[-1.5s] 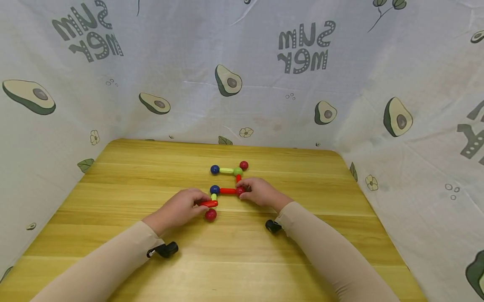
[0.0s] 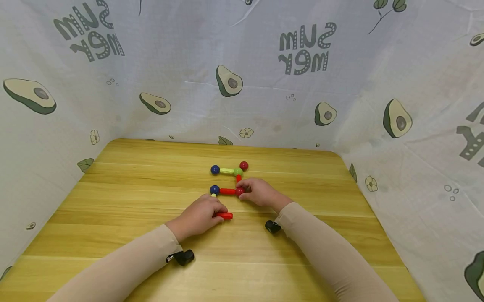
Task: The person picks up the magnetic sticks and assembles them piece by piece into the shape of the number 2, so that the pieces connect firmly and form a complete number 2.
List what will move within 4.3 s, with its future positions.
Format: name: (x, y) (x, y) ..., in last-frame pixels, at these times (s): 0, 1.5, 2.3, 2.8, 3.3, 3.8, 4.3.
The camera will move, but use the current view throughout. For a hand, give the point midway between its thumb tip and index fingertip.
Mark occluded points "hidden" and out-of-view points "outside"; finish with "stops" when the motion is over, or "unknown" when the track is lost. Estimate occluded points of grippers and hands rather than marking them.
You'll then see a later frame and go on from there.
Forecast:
red magnetic ball: (244, 166) (244, 166) (245, 168) (247, 170) (248, 172) (250, 173) (252, 176)
right hand: (246, 195) (253, 168) (252, 168) (254, 170) (255, 172) (256, 174) (259, 176)

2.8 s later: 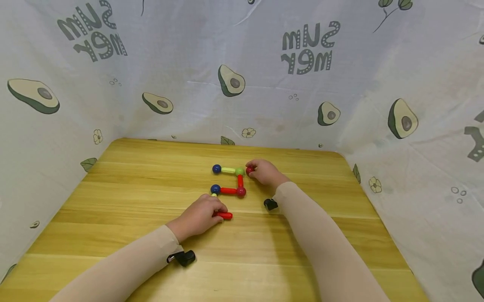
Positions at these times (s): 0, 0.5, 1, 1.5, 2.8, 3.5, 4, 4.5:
red magnetic stick: (224, 216) (225, 215) (225, 215) (225, 212) (229, 208) (234, 206) (234, 207) hidden
red magnetic ball: (250, 170) (250, 172) (252, 173) (254, 176) (250, 205) (246, 207) (246, 206) hidden
multicolored magnetic stick-and-ball assembly: (228, 191) (228, 191) (230, 189) (230, 189) (232, 186) stops
left hand: (234, 220) (235, 219) (236, 219) (235, 216) (239, 211) (242, 210) (243, 210) unknown
right hand: (256, 171) (258, 173) (259, 174) (261, 177) (257, 209) stops

